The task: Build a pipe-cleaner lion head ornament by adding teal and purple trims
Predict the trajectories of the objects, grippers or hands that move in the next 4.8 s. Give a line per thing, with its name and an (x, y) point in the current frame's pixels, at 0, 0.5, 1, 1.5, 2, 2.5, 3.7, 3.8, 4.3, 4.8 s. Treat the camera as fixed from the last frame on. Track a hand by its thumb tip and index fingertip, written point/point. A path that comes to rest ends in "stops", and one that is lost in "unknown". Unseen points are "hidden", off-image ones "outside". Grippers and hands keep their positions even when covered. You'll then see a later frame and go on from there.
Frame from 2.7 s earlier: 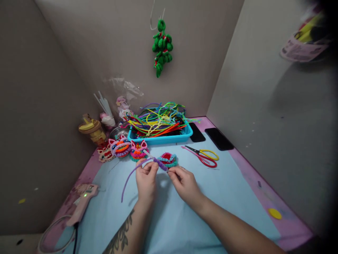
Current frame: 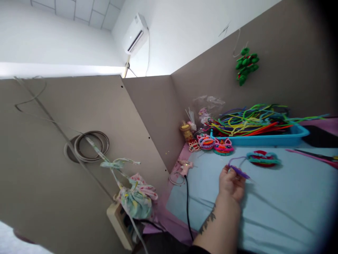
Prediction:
purple pipe cleaner: (238, 171) (237, 168) (259, 157) (265, 142) (262, 144) (259, 146) (265, 148) (266, 147) (270, 151) (276, 161)
thin metal rod: (250, 180) (251, 178) (270, 163) (275, 146) (275, 148) (271, 152) (276, 150) (277, 149) (278, 153) (285, 156)
left hand: (235, 167)/(231, 168) (237, 165)/(230, 166) (254, 153)/(242, 150) (261, 138)/(258, 138) (256, 142)/(255, 140) (243, 139)/(242, 138) (259, 143)/(261, 146) (259, 143)/(261, 146) (265, 148)/(268, 152) (268, 153)/(274, 155)

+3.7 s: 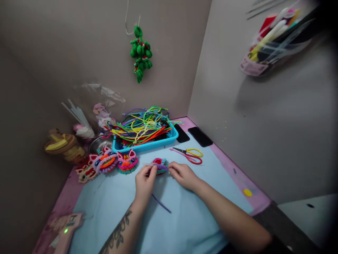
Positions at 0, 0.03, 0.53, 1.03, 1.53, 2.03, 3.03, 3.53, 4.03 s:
purple pipe cleaner: (161, 168) (161, 167) (164, 171) (169, 180) (169, 174) (169, 179) (144, 161) (161, 162) (157, 164)
thin metal rod: (168, 169) (168, 168) (169, 172) (173, 174) (177, 177) (178, 181) (137, 160) (166, 159) (163, 162)
left hand: (157, 167)/(158, 168) (156, 167)/(158, 168) (161, 171)/(163, 172) (164, 178)/(167, 175) (165, 176)/(166, 171) (164, 179)/(165, 173) (137, 166)/(136, 162) (153, 170)/(155, 167) (152, 171)/(154, 167)
right hand: (170, 170)/(166, 169) (170, 170)/(166, 168) (170, 174)/(168, 174) (175, 183)/(173, 184) (174, 181)/(172, 178) (174, 182)/(175, 182) (150, 165)/(150, 167) (168, 162)/(165, 160) (166, 162)/(161, 159)

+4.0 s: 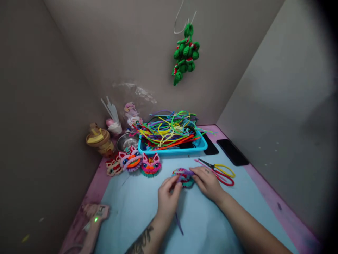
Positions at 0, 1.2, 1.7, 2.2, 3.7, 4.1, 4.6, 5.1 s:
purple pipe cleaner: (184, 175) (187, 183) (190, 186) (191, 187) (189, 187) (184, 181) (189, 184) (189, 192)
thin metal rod: (192, 174) hidden (200, 184) (201, 186) hidden hidden hidden hidden
left hand: (181, 183)/(181, 177) (184, 183)/(182, 182) (183, 186)/(181, 188) (184, 189)/(184, 190) (189, 191)/(187, 187) (184, 185)/(183, 184) (190, 190)/(189, 188) (188, 199)/(189, 195)
right hand: (195, 175)/(189, 170) (192, 185)/(188, 181) (217, 172)/(204, 167) (209, 169)/(202, 169) (194, 190)/(190, 188) (191, 186)/(185, 179) (195, 184)/(190, 180) (195, 193)/(192, 189)

